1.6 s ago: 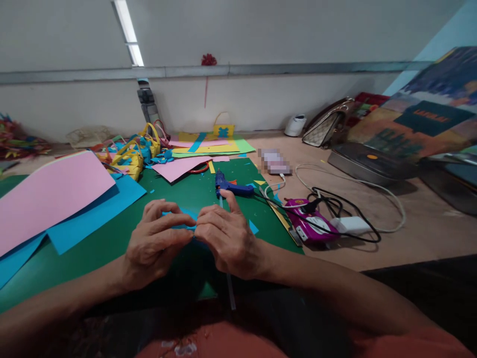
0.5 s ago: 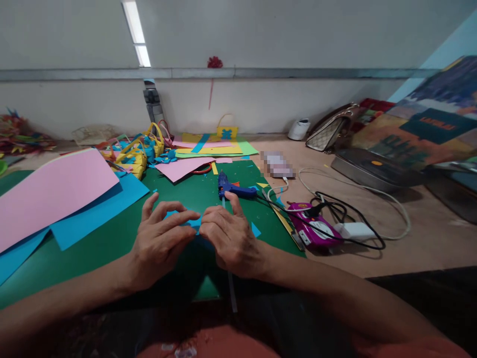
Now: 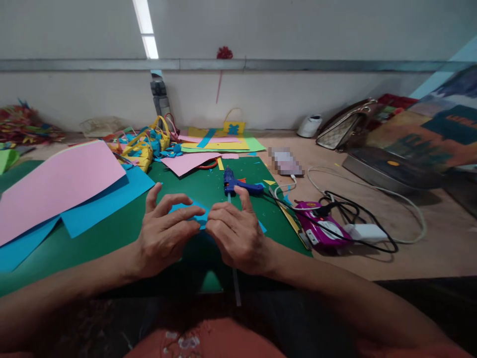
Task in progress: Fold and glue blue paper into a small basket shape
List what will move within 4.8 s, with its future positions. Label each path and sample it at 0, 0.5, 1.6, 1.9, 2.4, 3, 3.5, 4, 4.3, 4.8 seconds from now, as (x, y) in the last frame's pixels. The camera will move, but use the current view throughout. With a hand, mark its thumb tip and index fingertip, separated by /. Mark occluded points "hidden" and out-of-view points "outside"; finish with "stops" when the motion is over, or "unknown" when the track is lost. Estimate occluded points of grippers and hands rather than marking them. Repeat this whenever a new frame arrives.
folded blue paper basket: (200, 219) (203, 217) (202, 219) (201, 219) (196, 209) (195, 204) (202, 209) (203, 214) stops
blue hot glue gun: (236, 184) (236, 184) hidden hidden (233, 184) (243, 173) (246, 176) stops
left hand: (194, 226)/(198, 231) (190, 222)/(203, 222) (192, 202)/(181, 213) (190, 200)/(178, 212) (186, 192)/(181, 200) (189, 192)/(183, 194) (190, 199)/(184, 200) (191, 200)/(191, 190) (186, 204)/(190, 199) (182, 215)/(191, 216)
right hand: (216, 225)/(208, 230) (218, 220)/(207, 223) (216, 195)/(221, 203) (219, 199)/(213, 204) (252, 189)/(243, 185) (258, 176)/(252, 175) (219, 193)/(216, 188) (217, 201)/(212, 191) (218, 207)/(214, 195) (225, 202)/(218, 205)

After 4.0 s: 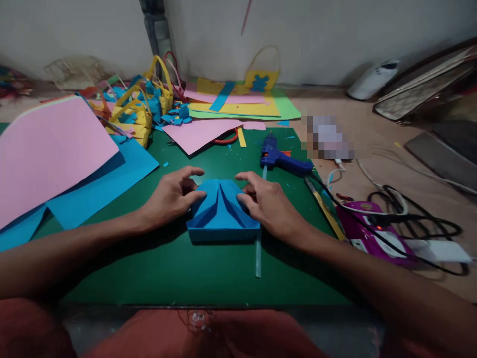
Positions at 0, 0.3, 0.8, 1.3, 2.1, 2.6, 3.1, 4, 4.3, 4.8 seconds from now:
folded blue paper basket: (221, 211) (222, 211) (224, 213) (218, 210) (217, 190) (221, 171) (230, 188) (234, 232) (246, 245) (242, 215)
left hand: (207, 193)/(206, 177) (201, 197)/(205, 190) (195, 208)/(205, 209) (202, 204)/(210, 203) (204, 187)/(191, 209) (197, 178)/(196, 185) (208, 182)/(210, 181) (241, 183)/(259, 170) (258, 198)/(266, 185) (239, 188)/(240, 163)
right hand: (240, 194)/(233, 180) (240, 199)/(235, 182) (251, 198)/(241, 200) (234, 222)/(229, 210) (240, 208)/(242, 214) (275, 190)/(276, 159) (257, 185)/(266, 197) (266, 187)/(264, 200) (264, 184)/(262, 201) (260, 189)/(257, 203)

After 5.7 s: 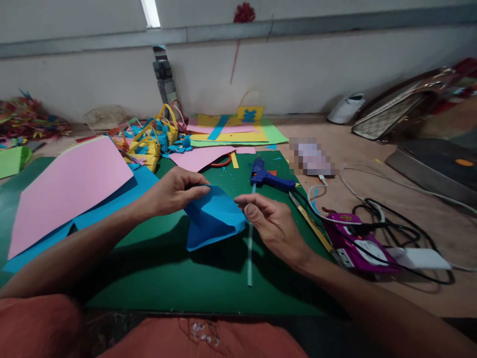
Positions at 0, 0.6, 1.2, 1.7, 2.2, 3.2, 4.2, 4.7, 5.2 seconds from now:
folded blue paper basket: (213, 218) (217, 214) (229, 195) (229, 197) (222, 194) (222, 190) (222, 200) (220, 207) (220, 213)
left hand: (211, 190)/(208, 199) (203, 169)/(205, 170) (218, 216)/(218, 222) (222, 216)/(217, 224) (217, 208)/(200, 222) (218, 207)/(205, 221) (227, 216)/(226, 216) (228, 219)/(225, 220) (223, 215)/(226, 175)
right hand: (241, 204)/(232, 203) (240, 203)/(238, 199) (247, 203)/(239, 184) (240, 208)/(233, 195) (236, 212)/(228, 206) (232, 217)/(237, 225) (237, 216)/(251, 229) (235, 222)/(248, 234) (235, 222)/(245, 234)

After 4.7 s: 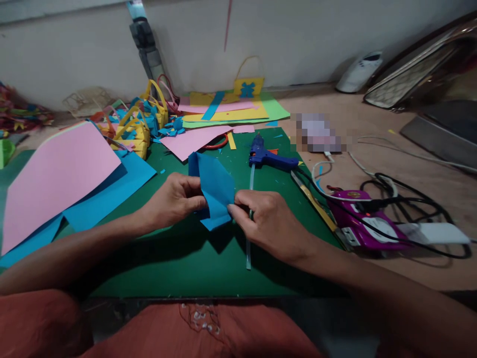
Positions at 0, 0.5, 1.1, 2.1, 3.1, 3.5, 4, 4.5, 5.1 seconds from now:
folded blue paper basket: (215, 190) (215, 197) (216, 204) (217, 202) (221, 209) (221, 202) (227, 173) (239, 172) (241, 181)
left hand: (224, 202)/(220, 204) (217, 198)/(216, 151) (217, 198)/(226, 160) (201, 190)/(210, 191) (207, 202)/(215, 197) (209, 203)/(211, 192) (208, 180)/(214, 160) (229, 206)/(234, 172) (224, 206)/(230, 184)
right hand: (232, 205)/(247, 217) (232, 205)/(243, 217) (236, 204)/(229, 205) (232, 213)/(231, 202) (235, 217)/(231, 216) (225, 232)/(227, 225) (219, 220)/(203, 205) (232, 196)/(227, 179) (243, 184)/(240, 195)

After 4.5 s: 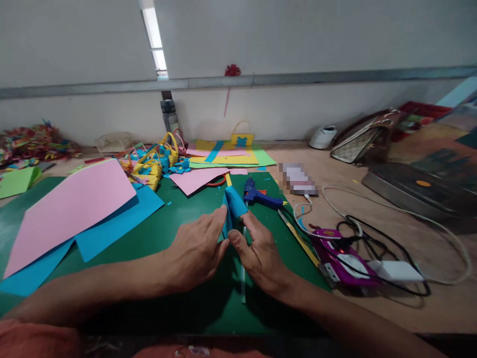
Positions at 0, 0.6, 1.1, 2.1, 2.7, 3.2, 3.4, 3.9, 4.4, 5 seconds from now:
folded blue paper basket: (233, 209) (235, 216) (228, 225) (207, 245) (207, 244) (208, 247) (211, 248) (210, 246) (216, 226) (225, 218)
left hand: (225, 237)/(229, 209) (221, 236)/(226, 218) (217, 215)/(221, 206) (203, 227)/(204, 233) (203, 232)/(199, 236) (198, 234)/(205, 231) (200, 233)/(214, 225) (203, 226)/(213, 214) (207, 193)/(218, 192) (217, 203)/(220, 194)
right hand: (227, 228)/(224, 213) (236, 219)/(234, 227) (230, 224)/(228, 234) (210, 238)/(220, 247) (212, 231)/(217, 235) (215, 235)/(219, 237) (216, 235)/(218, 237) (216, 236)/(220, 235) (216, 216)/(224, 223) (231, 195)/(224, 216)

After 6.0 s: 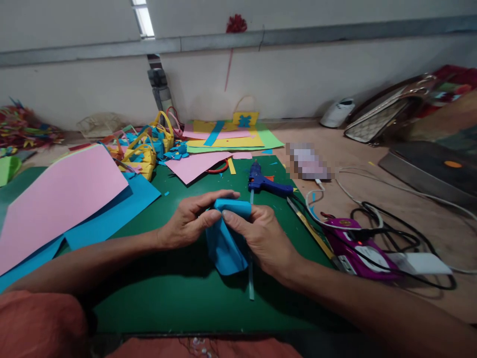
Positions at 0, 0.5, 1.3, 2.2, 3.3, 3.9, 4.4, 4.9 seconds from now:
folded blue paper basket: (227, 235) (226, 231) (233, 228) (232, 224) (229, 234) (221, 233) (226, 238) (231, 238)
left hand: (222, 214)/(237, 192) (218, 213)/(232, 186) (206, 203)/(217, 209) (214, 202)/(214, 205) (219, 211)/(217, 210) (214, 210)/(212, 210) (214, 208)/(212, 210) (217, 205)/(213, 205)
right hand: (220, 210)/(219, 219) (222, 208)/(219, 213) (221, 208)/(221, 210) (224, 209)/(220, 214) (224, 210)/(221, 225) (223, 223)/(220, 233) (233, 224)/(248, 243) (247, 210)/(235, 225)

